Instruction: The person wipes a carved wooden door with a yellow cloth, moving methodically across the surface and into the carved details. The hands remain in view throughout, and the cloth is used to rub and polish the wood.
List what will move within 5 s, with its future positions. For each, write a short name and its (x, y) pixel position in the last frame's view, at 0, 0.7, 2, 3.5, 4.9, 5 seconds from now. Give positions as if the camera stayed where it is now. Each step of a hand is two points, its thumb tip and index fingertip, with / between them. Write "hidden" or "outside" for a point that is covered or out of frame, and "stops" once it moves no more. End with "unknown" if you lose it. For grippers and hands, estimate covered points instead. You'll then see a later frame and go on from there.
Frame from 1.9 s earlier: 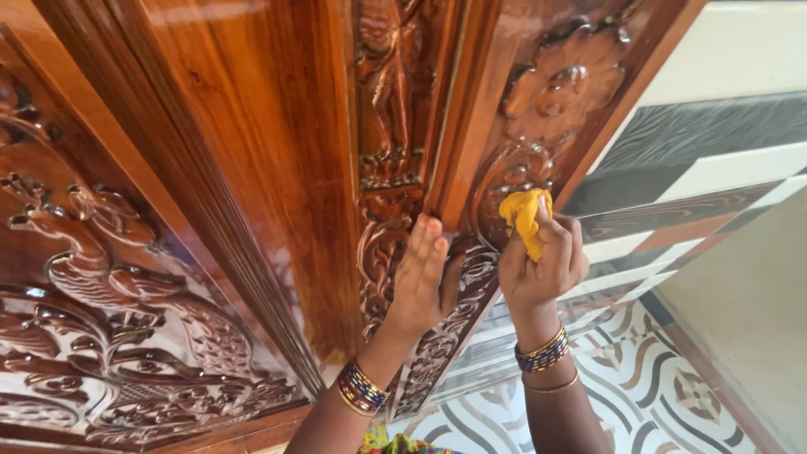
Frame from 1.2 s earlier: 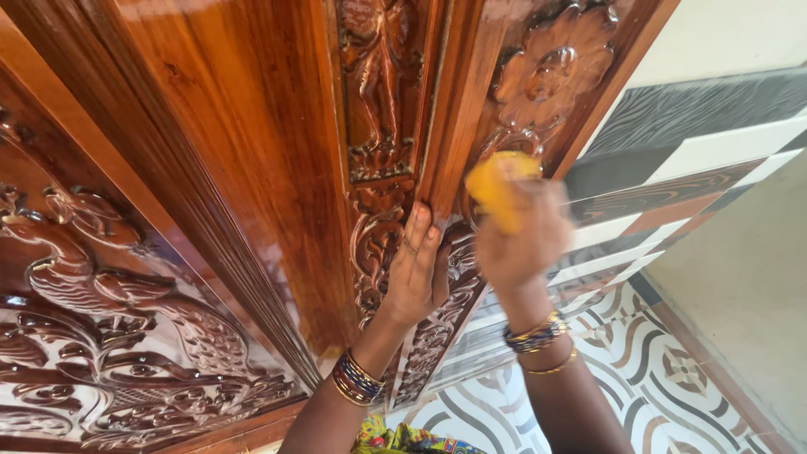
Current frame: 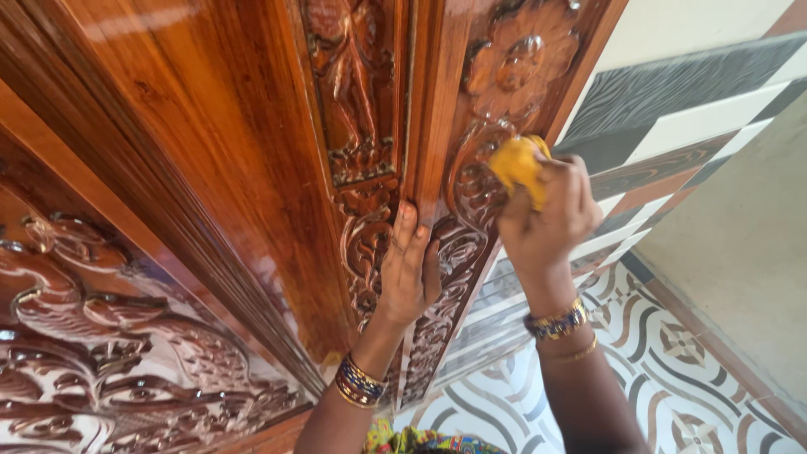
yellow cloth: (520, 165) (518, 156) (534, 164) (515, 202) (490, 226) (479, 242)
right hand: (528, 179)/(539, 169) (516, 164)/(525, 168) (548, 164)/(551, 138) (505, 216)/(525, 200) (479, 237)/(495, 221) (473, 258)/(486, 238)

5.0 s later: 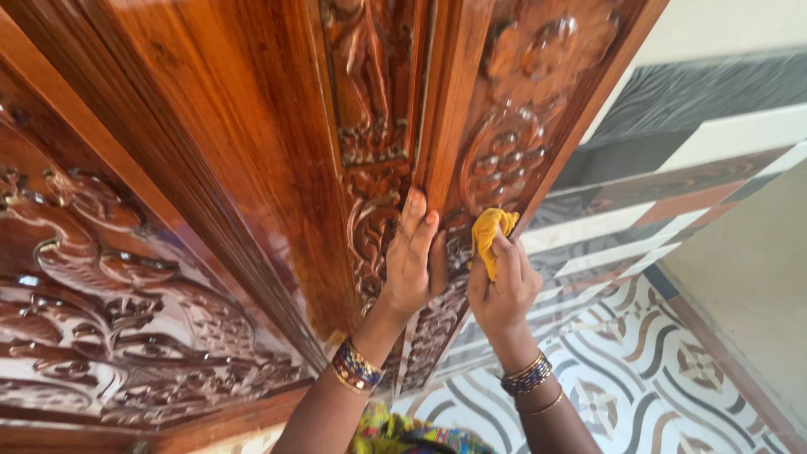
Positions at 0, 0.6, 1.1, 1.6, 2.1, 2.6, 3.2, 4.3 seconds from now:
yellow cloth: (492, 233) (485, 253) (451, 240) (444, 257) (442, 257) (449, 248) (463, 259) (486, 263)
left hand: (438, 231)/(430, 211) (440, 234)/(429, 212) (425, 257)/(427, 214) (429, 270)/(425, 218) (429, 272)/(425, 217) (430, 273)/(426, 217) (432, 271)/(427, 216) (444, 248)/(428, 217)
right hand: (484, 249)/(499, 231) (484, 259)/(490, 237) (448, 253)/(450, 223) (441, 264)/(442, 243) (436, 274)/(439, 246) (438, 264)/(450, 238) (455, 272)/(464, 250) (482, 272)/(490, 257)

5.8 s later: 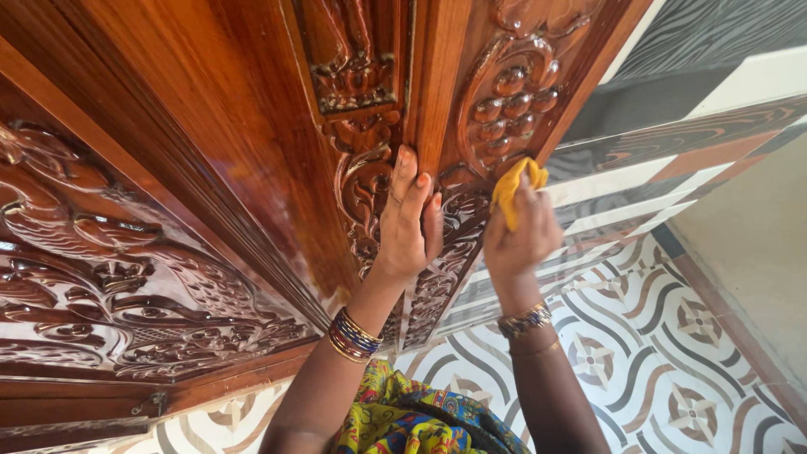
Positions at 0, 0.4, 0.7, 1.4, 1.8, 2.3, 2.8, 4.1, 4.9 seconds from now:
yellow cloth: (516, 187) (507, 215) (500, 217) (502, 207) (489, 233) (512, 199) (515, 191) (469, 242) (470, 224)
right hand: (511, 197)/(526, 174) (513, 225)/(519, 201) (496, 223)/(512, 197) (506, 220)/(517, 192) (489, 238)/(501, 214) (501, 211)/(515, 183) (498, 206)/(521, 177) (464, 258)/(471, 227) (461, 246)/(465, 209)

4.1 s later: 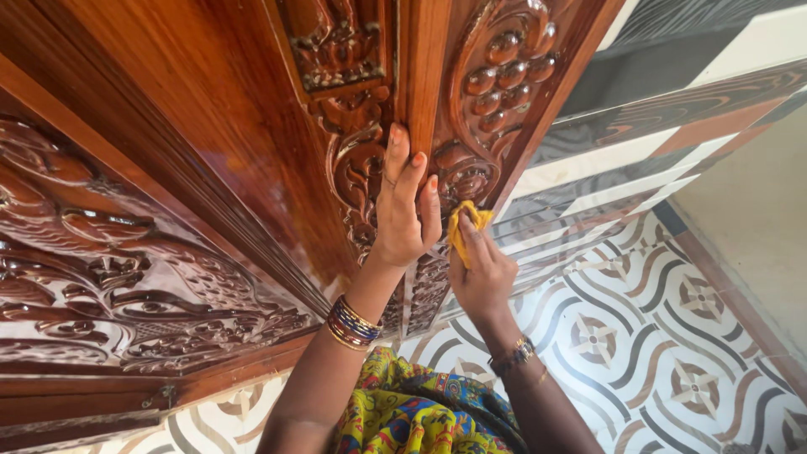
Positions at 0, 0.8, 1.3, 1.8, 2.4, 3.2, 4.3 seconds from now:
yellow cloth: (465, 226) (466, 206) (466, 210) (465, 203) (463, 205) (470, 200) (459, 220)
right hand: (461, 242)/(468, 209) (457, 229)/(461, 191) (454, 227)/(454, 210) (465, 210)/(466, 183) (471, 203)/(470, 175) (465, 210)/(461, 188) (467, 224)/(463, 198)

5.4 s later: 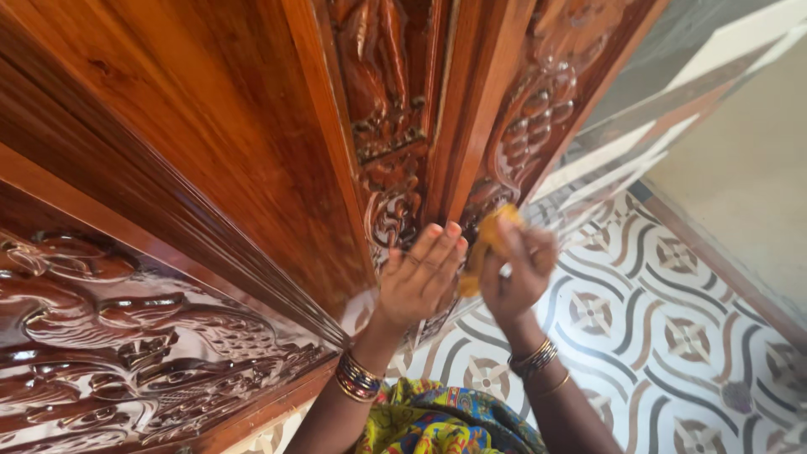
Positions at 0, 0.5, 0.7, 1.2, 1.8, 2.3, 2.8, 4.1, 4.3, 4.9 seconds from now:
yellow cloth: (488, 240) (476, 240) (472, 217) (483, 204) (474, 223) (476, 224) (464, 235) (467, 260) (473, 237) (484, 234)
left hand: (450, 268)/(460, 236) (435, 249)/(428, 216) (433, 253)/(424, 216) (429, 250)/(420, 215) (435, 264)/(443, 232) (434, 263)/(447, 234) (427, 275)/(438, 241) (444, 292)/(440, 260) (442, 290)/(437, 261) (449, 295)/(440, 261)
right hand: (499, 249)/(502, 220) (484, 248)/(480, 221) (467, 235)/(463, 213) (485, 222)/(484, 196) (470, 238)/(466, 221) (474, 244)/(471, 219) (459, 256)/(455, 232) (454, 278)/(452, 270) (476, 260)/(478, 235) (489, 253)/(493, 227)

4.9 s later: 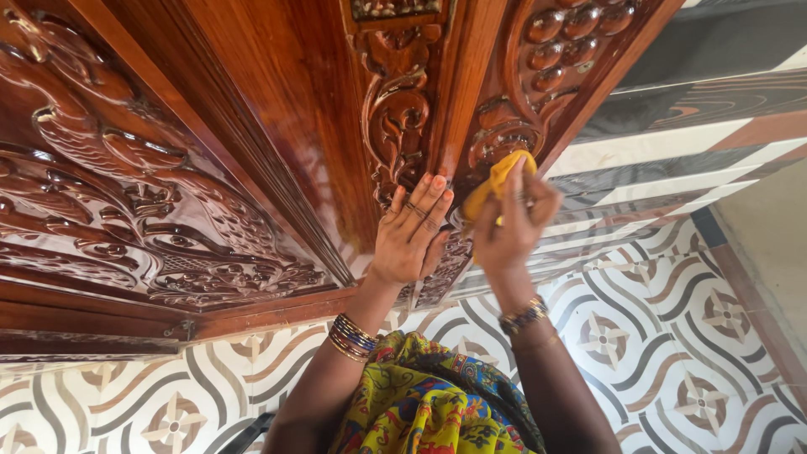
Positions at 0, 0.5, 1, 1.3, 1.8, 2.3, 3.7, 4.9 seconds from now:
yellow cloth: (502, 178) (501, 190) (507, 206) (509, 206) (525, 199) (523, 184) (528, 217) (510, 230)
left hand: (442, 229)/(443, 190) (438, 221)/(448, 188) (458, 227)/(461, 192) (474, 225)/(479, 189) (469, 222)/(480, 189) (475, 227)/(487, 193) (474, 227)/(484, 200) (463, 234)/(469, 216)
right hand: (501, 203)/(513, 170) (503, 211)/(516, 176) (518, 220)/(534, 184) (501, 223)/(512, 197) (501, 218)/(519, 200) (515, 204)/(517, 177) (543, 197)/(556, 187) (518, 235)/(522, 210)

